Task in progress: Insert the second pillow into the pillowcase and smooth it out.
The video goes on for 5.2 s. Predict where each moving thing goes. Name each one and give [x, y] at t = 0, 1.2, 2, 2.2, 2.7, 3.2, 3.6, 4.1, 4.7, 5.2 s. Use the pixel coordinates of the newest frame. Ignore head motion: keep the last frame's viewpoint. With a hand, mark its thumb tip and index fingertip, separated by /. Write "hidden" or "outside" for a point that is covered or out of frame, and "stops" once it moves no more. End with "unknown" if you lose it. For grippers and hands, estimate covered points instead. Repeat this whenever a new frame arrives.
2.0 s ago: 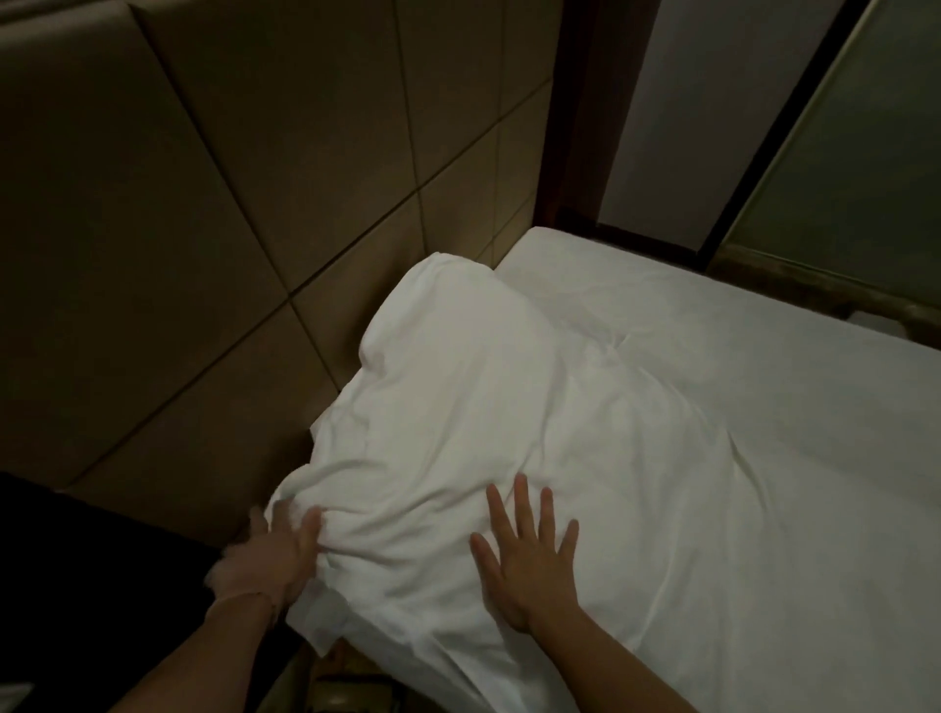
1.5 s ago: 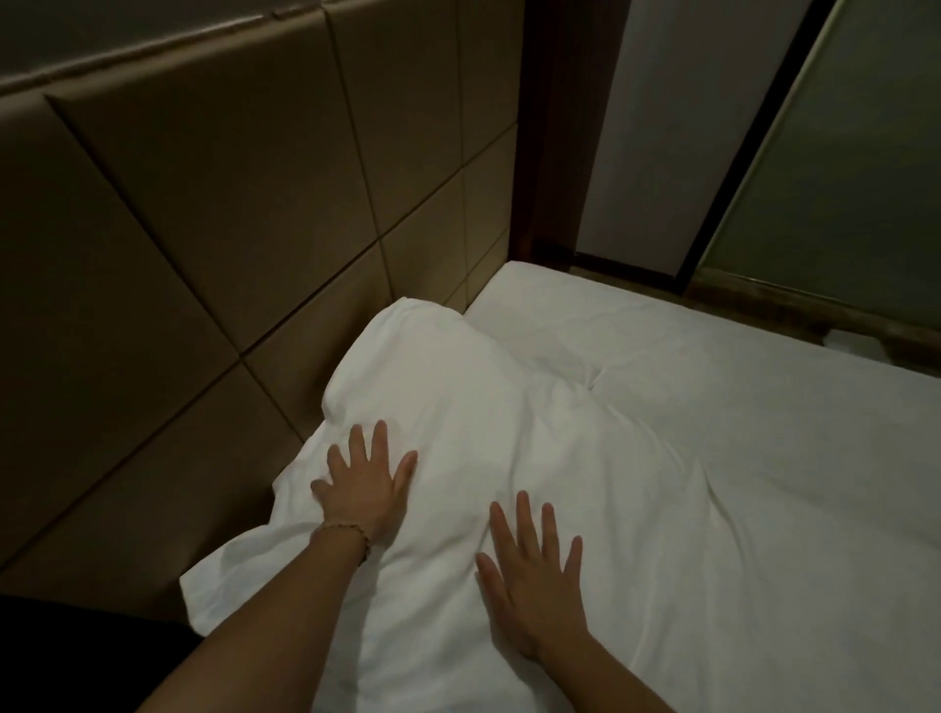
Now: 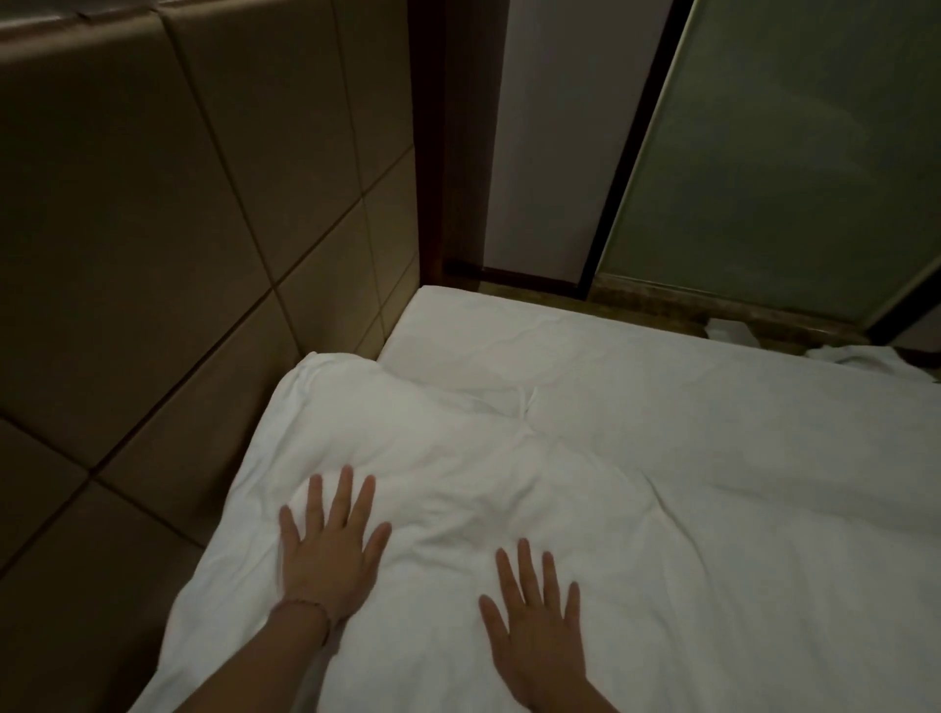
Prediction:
white pillow in pillowcase: [419, 551] [419, 551] [382, 565] [382, 561] [375, 574] [426, 608] [388, 668] [366, 589] [386, 582] [430, 652]
left hand: [381, 524]/[364, 488] [289, 539]/[236, 517] [206, 591]/[211, 611] [201, 601]/[220, 617] [195, 593]/[225, 609] [302, 598]/[327, 645] [214, 687]/outside [184, 646]/[170, 668] [214, 650]/[243, 687] [287, 657]/[319, 697]
right hand: [487, 600]/[501, 568] [482, 588]/[493, 530] [210, 594]/[222, 553] [208, 596]/[245, 562] [209, 588]/[295, 574] [312, 611]/[404, 594] [242, 675]/[322, 622] [181, 634]/[223, 592] [218, 639]/[281, 610] [296, 658]/[403, 588]

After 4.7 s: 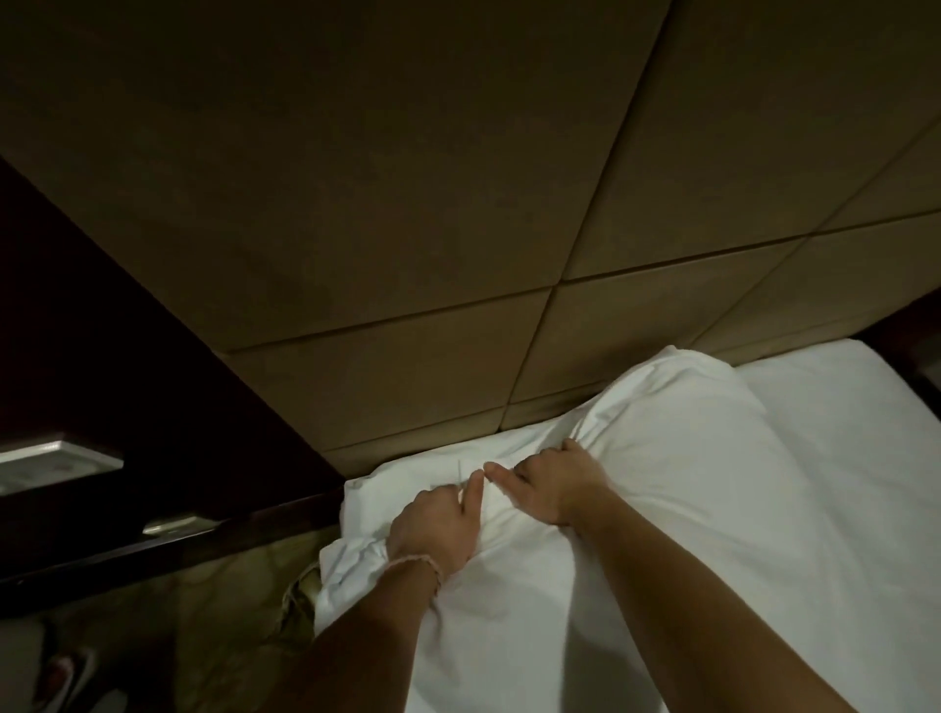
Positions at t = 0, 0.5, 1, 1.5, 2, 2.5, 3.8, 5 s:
white pillow in pillowcase: [603, 573] outside outside hidden hidden hidden outside outside
left hand: [478, 472]/[461, 507] [596, 618]/[552, 645] outside unknown
right hand: [487, 470]/[520, 491] [624, 651]/[726, 695] outside unknown

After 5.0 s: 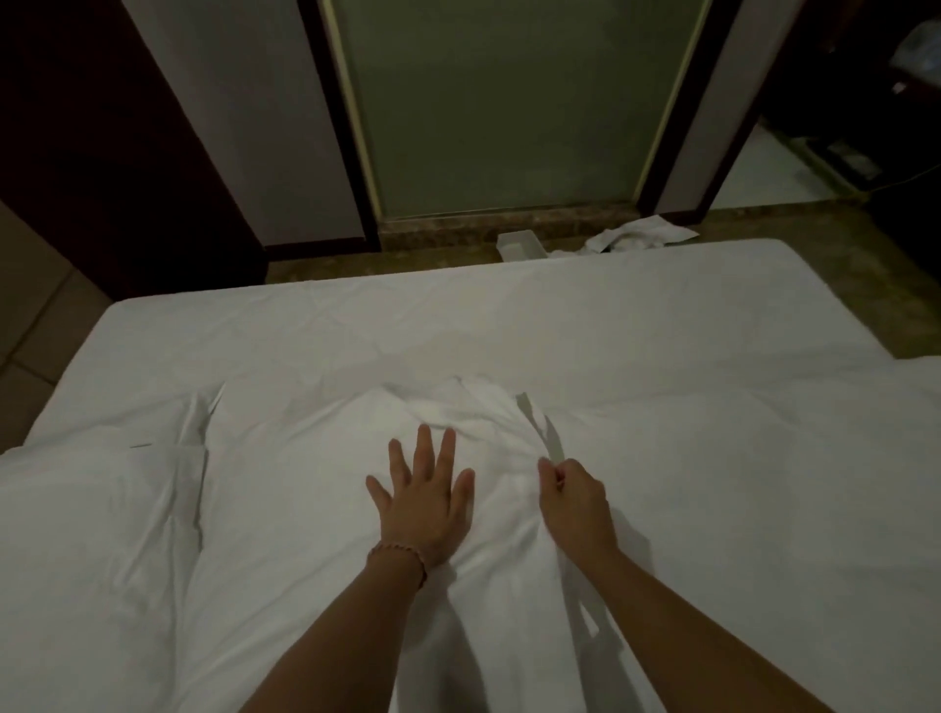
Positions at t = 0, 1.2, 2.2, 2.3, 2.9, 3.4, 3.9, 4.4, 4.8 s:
white pillow in pillowcase: [382, 551] [377, 492] [374, 491] [377, 493] [376, 518] [381, 604] [381, 620] [384, 625] [385, 646]
left hand: [466, 471]/[448, 429] [450, 398]/[428, 377] [439, 402]/[417, 382] [440, 403]/[416, 381] [444, 413]/[422, 384] [463, 503]/[440, 464] [463, 522]/[441, 475] [491, 542]/[468, 492] [496, 567]/[467, 514]
right hand: [545, 460]/[555, 494] [484, 363]/[500, 373] [457, 359]/[477, 379] [465, 360]/[472, 376] [505, 358]/[522, 392] [514, 491]/[533, 504] [583, 513]/[586, 536] [555, 558]/[572, 577] [555, 587]/[554, 633]

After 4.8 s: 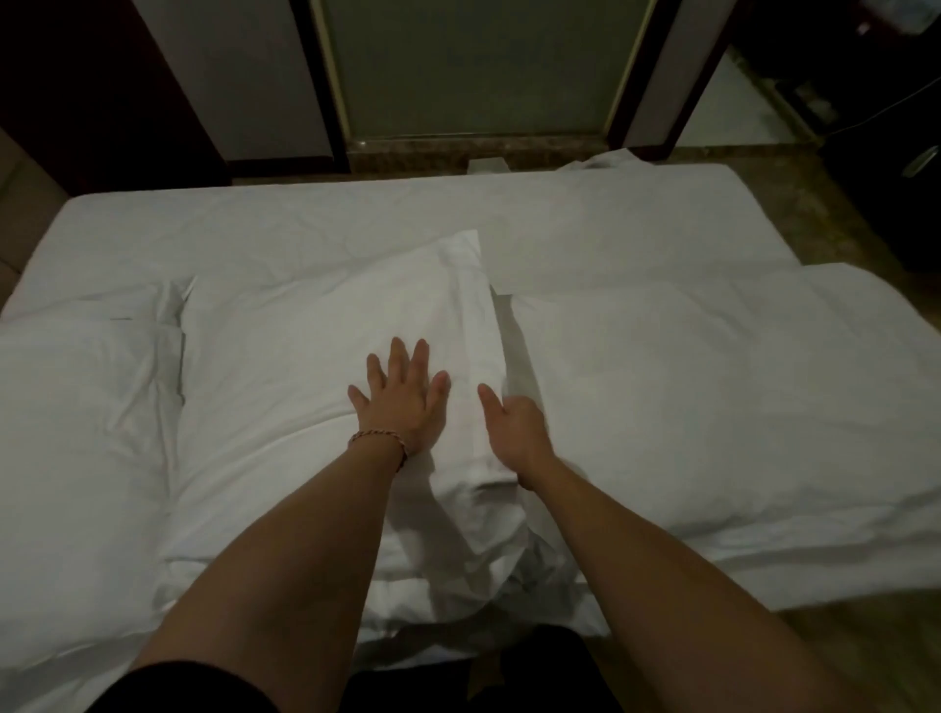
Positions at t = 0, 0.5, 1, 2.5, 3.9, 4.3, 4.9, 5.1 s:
white pillow in pillowcase: [350, 426] [342, 437] [335, 459] [327, 455] [323, 572] [312, 689] [302, 630] [298, 639]
left hand: [441, 374]/[419, 342] [426, 426]/[410, 388] [432, 467]/[412, 422] [212, 580]/[191, 576] [152, 621]/[180, 580] outside/[165, 691] [192, 691]/[185, 634] [180, 707]/[172, 648]
right hand: [484, 382]/[484, 422] [507, 416]/[509, 456] [499, 506]/[483, 541] [290, 571]/[318, 515] [276, 581]/[321, 543] [298, 687]/[340, 638] [210, 691]/[221, 621] [246, 689]/[218, 622]

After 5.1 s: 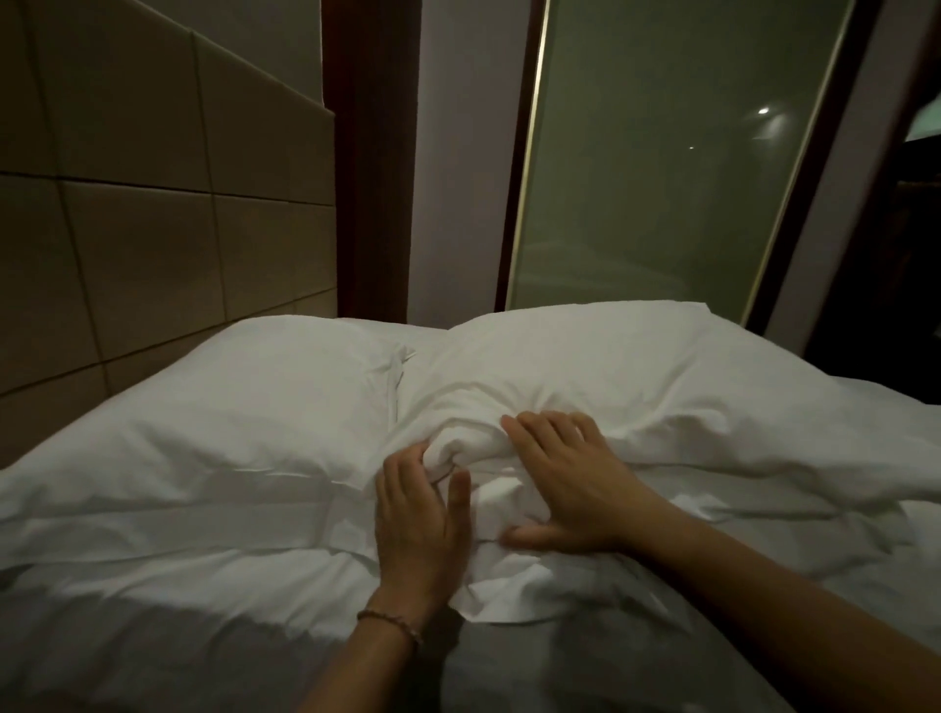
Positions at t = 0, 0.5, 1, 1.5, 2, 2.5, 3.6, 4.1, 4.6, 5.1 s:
left hand: [460, 464]/[432, 450] [438, 443]/[440, 446] [507, 491]/[442, 436] [446, 421]/[453, 445] [428, 427]/[417, 451] [422, 458]/[406, 449] [496, 481]/[438, 441] [439, 418]/[434, 450] [403, 438]/[405, 445] [403, 455]/[402, 452]
right hand: [498, 531]/[505, 415] [467, 484]/[502, 439] [485, 403]/[518, 431] [490, 396]/[518, 430] [476, 407]/[509, 440] [480, 407]/[513, 442] [473, 449]/[506, 436] [463, 500]/[499, 439] [456, 459]/[498, 430] [428, 450]/[476, 432]

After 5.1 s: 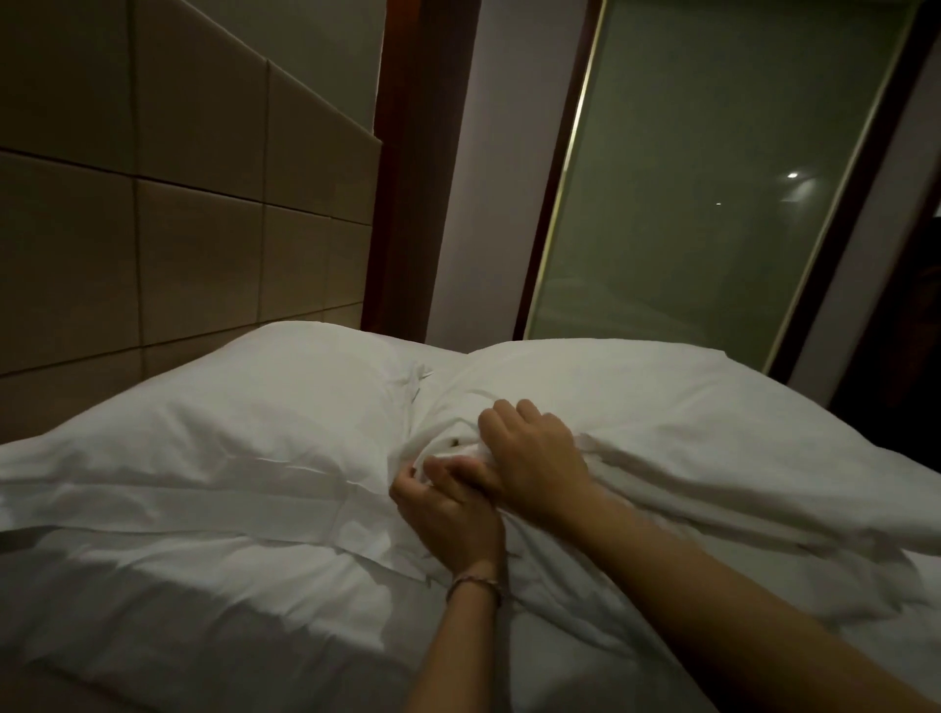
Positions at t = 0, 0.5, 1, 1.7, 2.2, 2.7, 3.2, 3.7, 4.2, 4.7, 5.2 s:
white pillow in pillowcase: [635, 448] [635, 456] [610, 456] [610, 456] [610, 456] [610, 456] [610, 456] [588, 439] [586, 415] [582, 420] [589, 412]
left hand: [423, 458]/[419, 458] [446, 466]/[448, 477] [426, 353]/[440, 343] [535, 416]/[531, 387] [587, 419]/[569, 361] [616, 373]/[584, 363] [565, 312]/[542, 322] [538, 341]/[514, 370] [521, 326]/[498, 339] [489, 334]/[481, 352] [500, 339]/[485, 343]
right hand: [448, 456]/[494, 445] [495, 416]/[525, 443] [608, 378]/[626, 368] [682, 454]/[714, 434] [672, 409]/[694, 385] [693, 431]/[707, 425] [629, 309]/[633, 322] [617, 358]/[633, 390] [617, 341]/[644, 372] [512, 332]/[523, 361] [516, 329]/[535, 354]

